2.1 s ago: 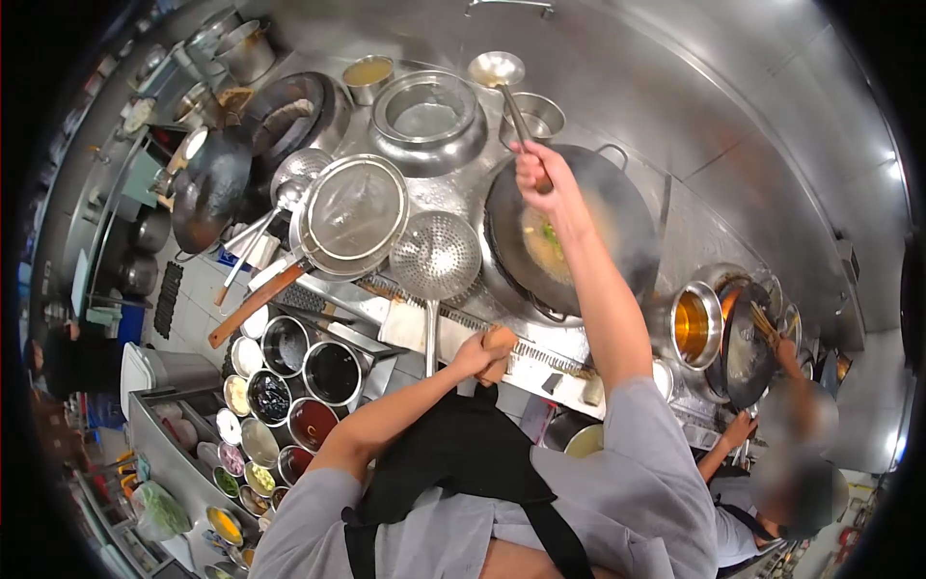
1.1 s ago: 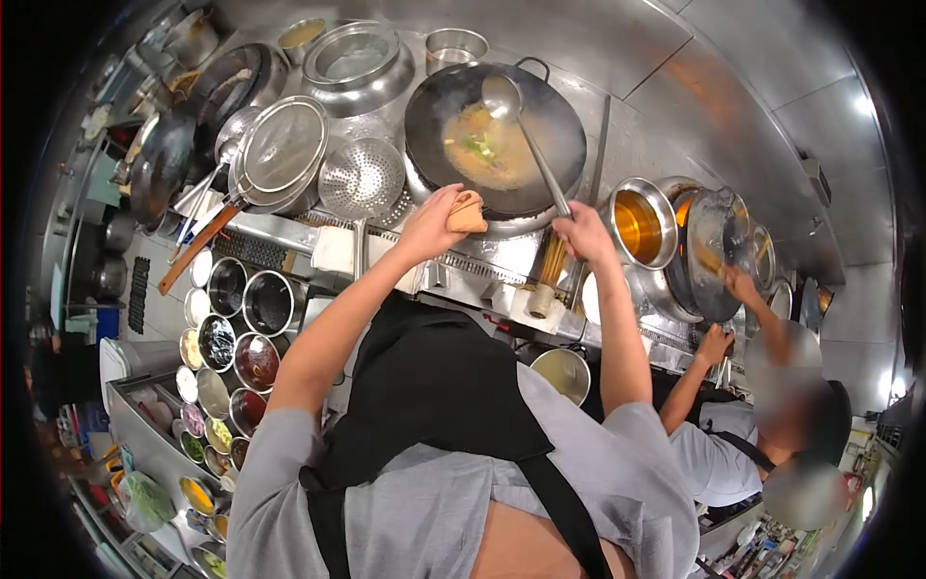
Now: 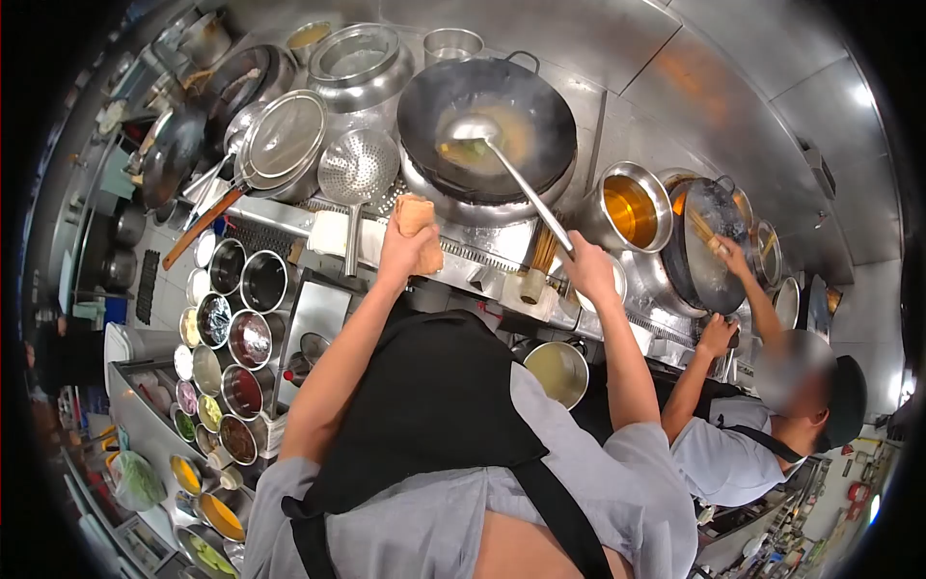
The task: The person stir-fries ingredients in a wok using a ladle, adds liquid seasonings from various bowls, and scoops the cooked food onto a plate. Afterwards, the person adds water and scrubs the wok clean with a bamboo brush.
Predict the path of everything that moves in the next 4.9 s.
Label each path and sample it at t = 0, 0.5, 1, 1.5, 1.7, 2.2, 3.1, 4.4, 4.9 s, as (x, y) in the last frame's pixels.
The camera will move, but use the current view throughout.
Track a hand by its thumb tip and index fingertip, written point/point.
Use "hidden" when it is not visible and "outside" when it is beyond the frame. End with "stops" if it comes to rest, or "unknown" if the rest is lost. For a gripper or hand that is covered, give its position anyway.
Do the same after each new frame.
long-handled steel ladle: (511, 171) (535, 197) (539, 154) (491, 150) (451, 162) (238, 328) (209, 330) (505, 167) (469, 151)
folded orange cloth: (420, 232) (461, 196) (457, 193) (350, 324) (317, 373) (328, 405) (320, 410) (448, 195) (453, 192)
left hand: (439, 226)/(421, 205) (463, 211)/(455, 180) (458, 212)/(448, 185) (354, 315)/(362, 312) (316, 366)/(326, 357) (325, 398)/(335, 393) (317, 405)/(326, 399) (444, 215)/(441, 183) (445, 202)/(450, 178)
right hand: (568, 259)/(567, 243) (598, 285)/(599, 258) (527, 227)/(534, 225) (522, 218)/(524, 207) (502, 250)/(506, 240) (309, 378)/(307, 365) (273, 364)/(271, 356) (503, 217)/(511, 208) (510, 258)/(513, 247)

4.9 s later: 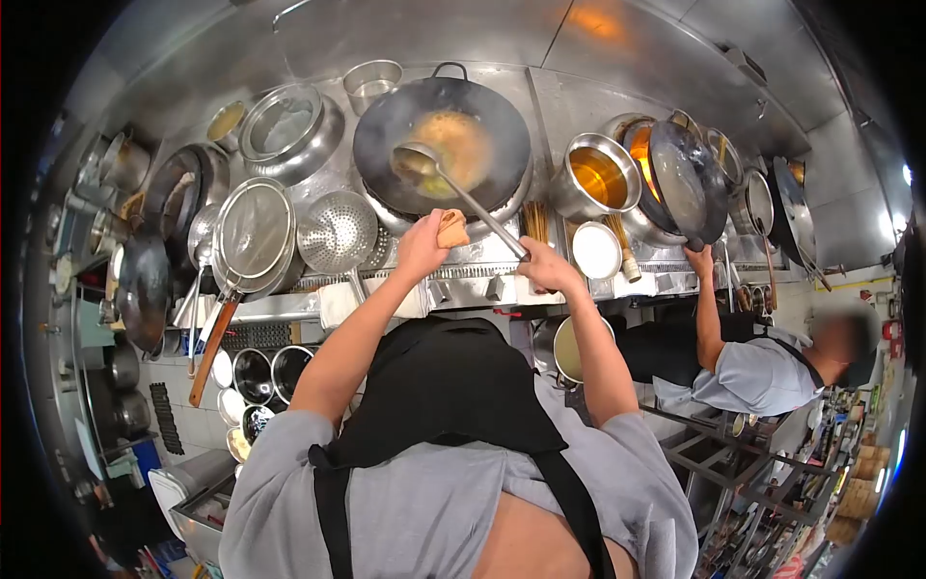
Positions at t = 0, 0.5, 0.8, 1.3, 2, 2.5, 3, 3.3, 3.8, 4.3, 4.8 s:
long-handled steel ladle: (456, 188) (501, 169) (489, 172) (435, 146) (275, 74) (418, 142) (510, 164) (526, 174) (560, 226) (560, 226) (499, 198)
folded orange cloth: (451, 229) (453, 230) (454, 231) (367, 273) (252, 361) (404, 248) (454, 218) (459, 223) (463, 239) (588, 337) (523, 329)
black two-handled wok: (441, 148) (442, 146) (442, 146) (429, 143) (429, 143) (429, 143) (446, 148) (458, 151) (478, 159) (469, 153) (469, 153)
left hand: (448, 240)/(444, 217) (447, 240)/(444, 217) (447, 240)/(445, 216) (373, 266)/(390, 254) (245, 363)/(270, 334) (416, 248)/(410, 225) (456, 236)/(444, 215) (459, 241)/(450, 210) (480, 239)/(458, 216) (605, 333)/(591, 314) (534, 312)/(534, 315)
right hand: (526, 269)/(523, 257) (527, 263)/(529, 254) (498, 255)/(501, 250) (490, 228)/(492, 211) (310, 97)/(316, 97) (478, 235)/(479, 221) (519, 248)/(523, 243) (522, 239)/(525, 223) (554, 269)/(551, 276) (601, 308)/(598, 299) (506, 267)/(506, 258)

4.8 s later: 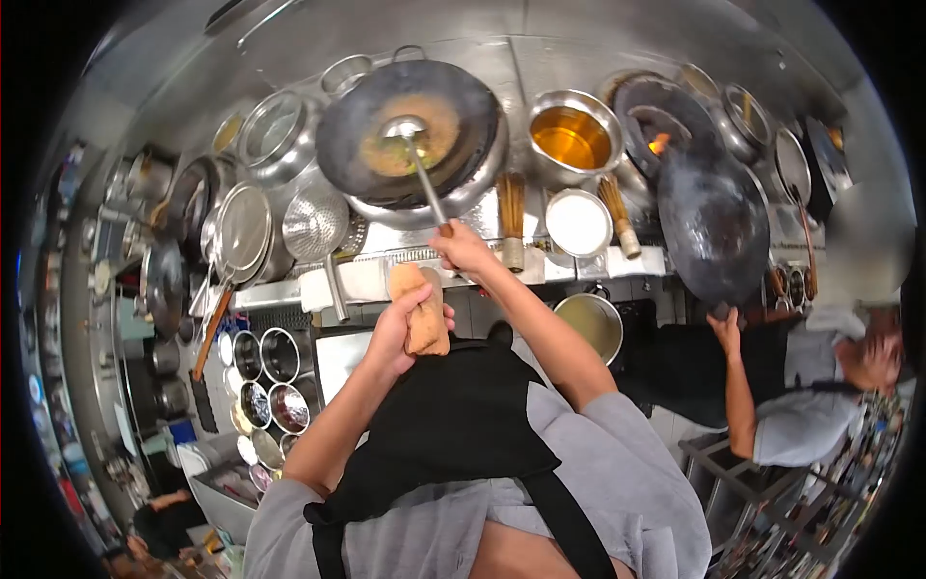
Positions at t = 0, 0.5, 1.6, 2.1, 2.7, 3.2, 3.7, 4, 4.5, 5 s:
long-handled steel ladle: (421, 171) (381, 175) (416, 125) (360, 174) (388, 169) (572, 271) (608, 269) (600, 266) (597, 269) (601, 275)
folded orange cloth: (420, 307) (376, 214) (380, 209) (376, 221) (363, 224) (445, 286) (545, 243) (542, 239) (543, 239) (529, 260)
left hand: (426, 288)/(439, 292) (386, 230)/(368, 202) (377, 220)/(368, 201) (375, 226)/(372, 202) (366, 236)/(360, 205) (459, 276)/(463, 278) (559, 237)/(548, 236) (555, 236)/(542, 235) (556, 235)/(546, 233) (545, 255)/(542, 256)
right hand: (432, 242)/(439, 233) (441, 240)/(448, 232) (425, 205)/(432, 194) (424, 244)/(432, 234) (435, 303)/(436, 295) (556, 393)/(561, 388) (596, 358)/(598, 352) (589, 347)/(594, 340) (588, 350)/(588, 343) (593, 350)/(583, 345)

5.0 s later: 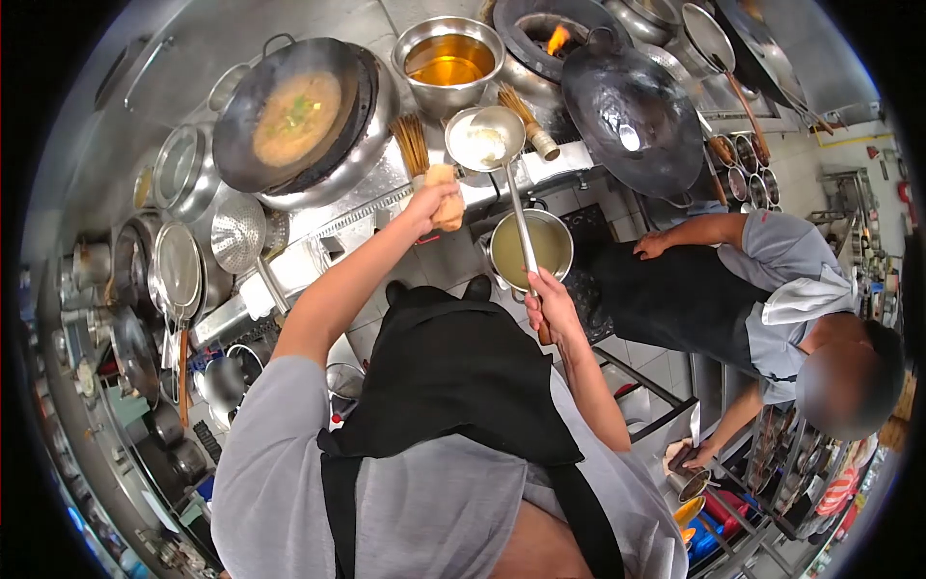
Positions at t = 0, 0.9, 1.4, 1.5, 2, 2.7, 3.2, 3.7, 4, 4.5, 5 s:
long-handled steel ladle: (512, 188) (428, 170) (395, 165) (390, 162) (317, 136) (311, 104) (315, 114) (316, 138) (321, 110) (308, 89) (306, 154)
folded orange cloth: (441, 195) (285, 191) (282, 192) (283, 191) (261, 233) (277, 217) (289, 195) (287, 206) (280, 216) (285, 195) (279, 321)
black two-handled wok: (289, 116) (280, 119) (265, 125) (262, 125) (238, 131) (242, 124) (269, 115) (272, 122) (247, 139) (245, 130) (220, 161)
left hand: (456, 186)/(455, 187) (291, 200)/(276, 182) (284, 200)/(272, 186) (283, 201)/(272, 186) (260, 222)/(265, 215) (255, 197)/(277, 199) (281, 176)/(291, 178) (282, 191)/(290, 186) (276, 198)/(282, 196) (279, 180)/(287, 181) (271, 301)/(280, 294)
right hand: (532, 274)/(522, 271) (445, 283)/(437, 275) (399, 277)/(399, 269) (394, 275)/(394, 268) (339, 201)/(339, 202) (326, 154)/(337, 151) (342, 166)/(349, 156) (353, 189)/(357, 169) (349, 174)/(358, 155) (336, 157)/(342, 144) (405, 260)/(413, 262)

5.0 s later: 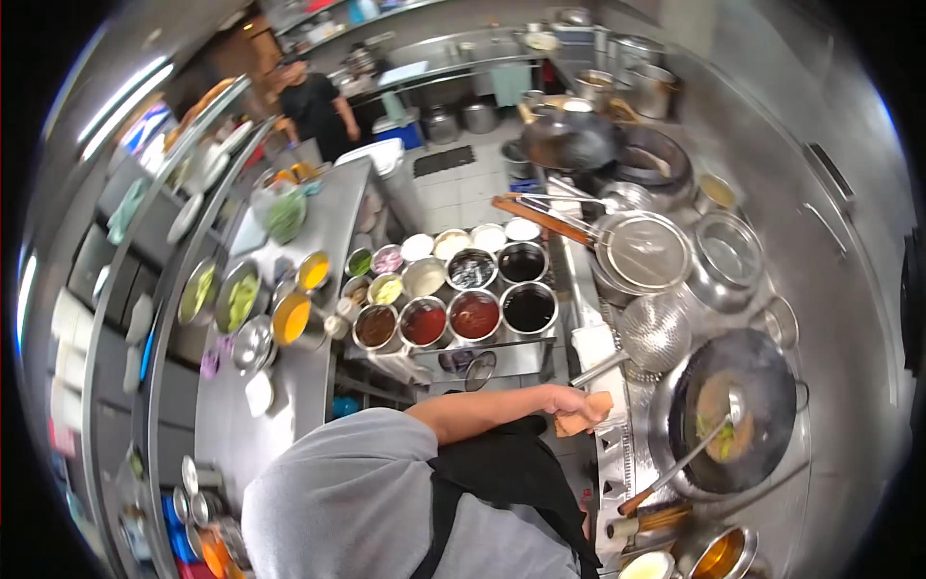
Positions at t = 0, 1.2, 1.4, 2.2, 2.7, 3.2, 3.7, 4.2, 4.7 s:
long-handled steel ladle: (694, 452) (694, 452) (694, 452) (694, 452) (694, 452) (694, 449) (704, 476) (709, 462) (706, 431)
folded orange cloth: (582, 414) (692, 436) (690, 436) (693, 424) (642, 413) (673, 428) (658, 485) (654, 477) (646, 495)
black two-handled wok: (734, 411) (758, 443) (751, 446) (753, 427) (753, 413) (747, 416) (754, 426) stops
left hand: (603, 420)/(603, 421) (682, 444)/(701, 432) (678, 443)/(699, 432) (680, 432)/(701, 417) (659, 414)/(655, 419) (693, 416)/(683, 428) (677, 491)/(675, 489) (654, 499)/(669, 481) (654, 505)/(661, 505)
right hand: (578, 498)/(572, 499) (585, 530)/(582, 523) outside outside (683, 501)/(707, 499) (632, 519)/(633, 520) (639, 539)/(645, 540) (654, 498)/(651, 497) (652, 485)/(660, 485)

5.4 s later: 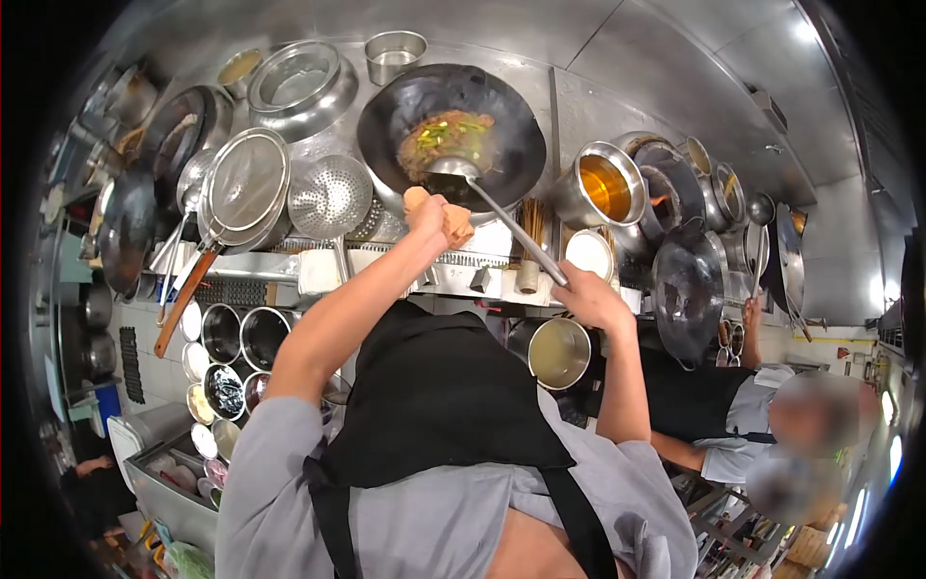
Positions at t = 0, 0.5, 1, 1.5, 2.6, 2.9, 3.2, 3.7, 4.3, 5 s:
long-handled steel ladle: (492, 206) (532, 134) (512, 153) (477, 179) (529, 154) (516, 181) (597, 286) (600, 302) (617, 302) (581, 263)
folded orange cloth: (441, 216) (429, 227) (409, 244) (404, 261) (435, 211) (433, 207) (444, 257) (560, 274) (530, 331) (517, 323)
left hand: (445, 201)/(443, 202) (434, 213)/(434, 215) (410, 214)/(431, 224) (407, 235)/(419, 242) (439, 199)/(441, 204) (434, 189)/(440, 196) (454, 234)/(457, 243) (571, 270)/(557, 260) (525, 335)/(526, 321) (512, 325)/(513, 316)
right hand: (552, 290)/(558, 276) (538, 237)/(540, 230) (506, 236)/(509, 230) (534, 270)/(538, 259) (529, 240)/(533, 233) (516, 289)/(518, 281) (582, 369)/(578, 364) (588, 369)/(586, 361) (618, 371)/(602, 366) (603, 351)/(589, 347)

